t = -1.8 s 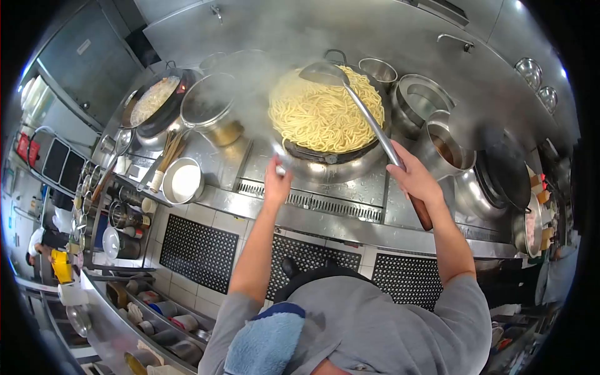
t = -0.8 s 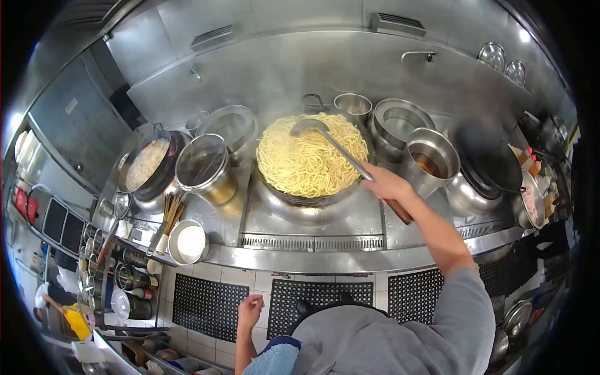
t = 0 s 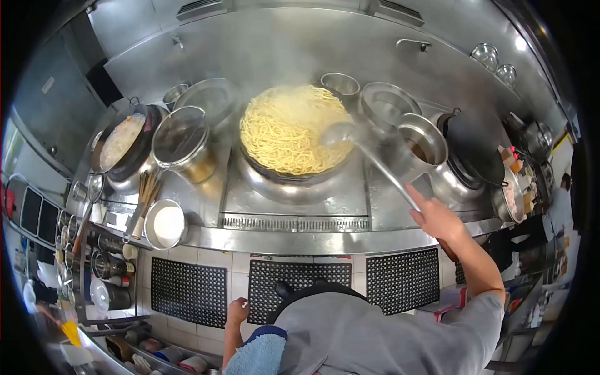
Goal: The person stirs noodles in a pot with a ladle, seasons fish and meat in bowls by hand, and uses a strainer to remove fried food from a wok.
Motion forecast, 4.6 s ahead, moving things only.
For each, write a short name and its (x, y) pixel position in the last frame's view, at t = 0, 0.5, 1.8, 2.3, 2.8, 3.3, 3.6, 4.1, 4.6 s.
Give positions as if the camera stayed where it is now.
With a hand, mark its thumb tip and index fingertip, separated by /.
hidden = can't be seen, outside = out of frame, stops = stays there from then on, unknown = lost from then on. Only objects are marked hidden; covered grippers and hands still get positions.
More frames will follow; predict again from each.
long steel ladle with dark wooden handle: (386, 172) (407, 157) (341, 149) (464, 164) (445, 183) (229, 357) hidden hidden hidden
left hand: (249, 305)/(245, 301) (270, 311)/(266, 307) (259, 301)/(255, 299) (290, 355)/(285, 345) outside outside unknown
right hand: (412, 212)/(407, 183) (401, 189)/(396, 168) (352, 173)/(348, 147) (431, 170)/(440, 150) (436, 179)/(442, 162) (343, 224)/(348, 191) (179, 302)/(169, 286) (112, 284)/(108, 277) (69, 248)/(75, 247)

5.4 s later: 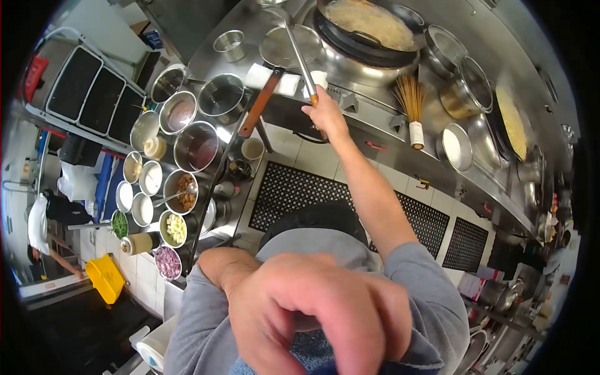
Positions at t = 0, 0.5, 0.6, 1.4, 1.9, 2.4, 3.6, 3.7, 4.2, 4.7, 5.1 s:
long steel ladle with light brown wooden handle: (302, 64) (353, 75) (371, 78) (434, 90) (418, 68) (411, 32) (439, 87) (441, 83) (439, 101) (434, 102) (430, 91)
mesh strainer with wooden handle: (277, 75) (277, 75) (277, 75) (277, 75) (277, 75) (277, 75) (288, 62) (280, 54) (260, 38) (275, 68) outside
left hand: outside (408, 300)/(498, 195) (386, 309)/(497, 197) (254, 233)/(247, 233) (264, 221)/(258, 222) (263, 223)/(258, 224) (281, 101)/(280, 101) (283, 107)/(279, 106) (275, 109)/(268, 97) (285, 135)/(283, 129) (310, 36)/(307, 28)
right hand: (306, 106)/(318, 88) (357, 105)/(354, 100) (373, 110)/(369, 104) (443, 115)/(448, 95) (432, 83)/(432, 73) (417, 46)/(417, 45) (450, 121)/(451, 106) (451, 119)/(451, 106) (445, 133)/(450, 118) (434, 130)/(440, 115) (434, 117)/(437, 104)

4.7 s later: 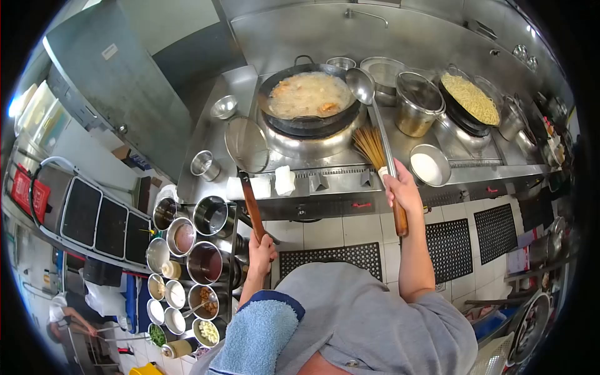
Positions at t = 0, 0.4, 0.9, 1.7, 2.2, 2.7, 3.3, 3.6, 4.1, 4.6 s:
long steel ladle with light brown wooden handle: (385, 142) (384, 135) (367, 121) (343, 120) (347, 121) (348, 120) (340, 127) (326, 114) (340, 111) (354, 94)
mesh strainer with wooden handle: (245, 179) (243, 98) (281, 114) (278, 114) (289, 92) (271, 78) (272, 105) (264, 111) (278, 96) (255, 82)
left hand: (268, 237)/(265, 233) (256, 146)/(252, 139) (281, 119)/(278, 119) (276, 135)/(272, 138) (298, 139)/(296, 136) (266, 117)/(264, 112) (255, 125)/(255, 125) (246, 134)/(251, 136) (276, 140)/(275, 135) (253, 123)/(254, 119)
right hand: (386, 177)/(387, 159) (380, 166)/(381, 151) (362, 147)/(363, 142) (334, 145)/(340, 142) (341, 143)/(346, 139) (346, 144)/(350, 138) (354, 156)/(355, 142) (329, 137)/(334, 133) (340, 132)/(344, 130) (347, 110)/(353, 110)

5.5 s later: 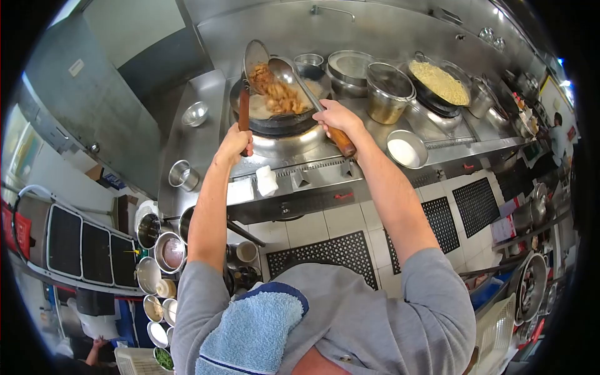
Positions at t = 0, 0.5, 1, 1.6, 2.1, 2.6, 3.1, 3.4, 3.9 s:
long steel ladle with light brown wooden handle: (313, 98) (341, 113) (320, 120) (302, 96) (320, 82) (295, 85) (330, 96) (352, 104) (335, 114)
mesh strainer with wooden handle: (245, 91) (249, 83) (240, 103) (229, 96) (225, 86) (240, 89) (247, 80) (237, 76) (239, 103)
left hand: (250, 137)/(249, 132) (248, 132)/(246, 128) (238, 131)/(236, 130) (231, 137)/(229, 133) (228, 123)/(229, 122) (245, 123)/(241, 122) (248, 129)/(246, 126) (238, 125)/(236, 121) (228, 127)/(226, 126)
right hand: (315, 119)/(318, 117) (354, 137)/(350, 123) (334, 138)/(332, 125) (306, 116)/(307, 113) (315, 100)/(321, 99) (296, 98)/(300, 98) (337, 116)/(333, 107) (373, 129)/(364, 108) (360, 136)/(349, 120)

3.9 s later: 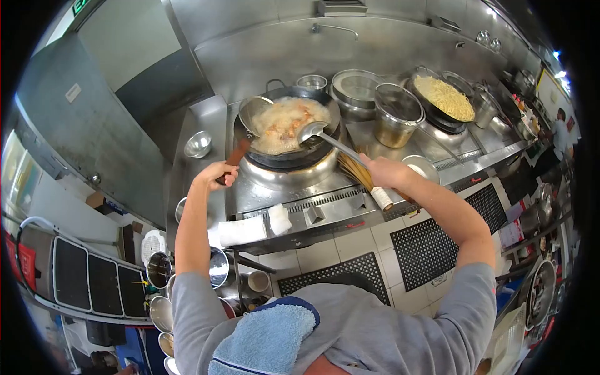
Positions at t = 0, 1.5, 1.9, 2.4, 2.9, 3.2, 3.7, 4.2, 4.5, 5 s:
long steel ladle with light brown wooden handle: (352, 153) (312, 125) (340, 136) (329, 134) (322, 138) (322, 136) (327, 147) (312, 113) (296, 115) (319, 127)
mesh strainer with wooden handle: (247, 141) (258, 137) (250, 125) (250, 122) (228, 124) (211, 99) (222, 116) (216, 188) (239, 215) (240, 223)
left hand: (237, 168)/(235, 167) (272, 168)/(268, 168) (270, 175)/(266, 171) (258, 176)/(257, 174) (227, 159)/(228, 156) (209, 130)/(208, 128) (213, 147)/(216, 146) (237, 242)/(233, 235) (244, 264)/(250, 257) (251, 279)/(237, 266)
right hand: (378, 176)/(365, 158) (315, 140)/(317, 139) (352, 158)/(349, 151) (344, 157)/(338, 136) (336, 157)/(329, 138) (336, 162)/(333, 137) (345, 176)/(338, 149) (321, 131)/(317, 119) (307, 127)/(306, 128) (332, 150)/(324, 134)

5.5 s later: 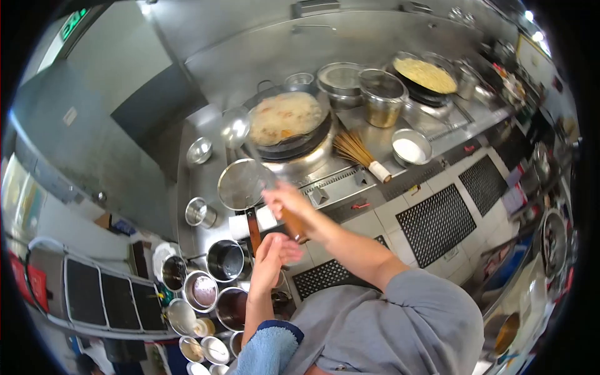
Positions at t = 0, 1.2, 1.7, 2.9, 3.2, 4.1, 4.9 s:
long steel ladle with light brown wooden handle: (262, 171) (275, 211) (275, 211) hidden hidden hidden hidden
left hand: (277, 238)/(287, 237) (297, 249)/(284, 241) (456, 214)/(452, 207) (505, 156)/(505, 156) (531, 178)/(532, 180) (536, 190)/(535, 193) (539, 193)/(539, 197)
right hand: (264, 193)/(268, 195) (423, 249)/(425, 247) (475, 231)/(474, 231) (529, 177)/(531, 183) (529, 219)/(527, 226) (557, 235)/(555, 238) (552, 241)/(551, 243)

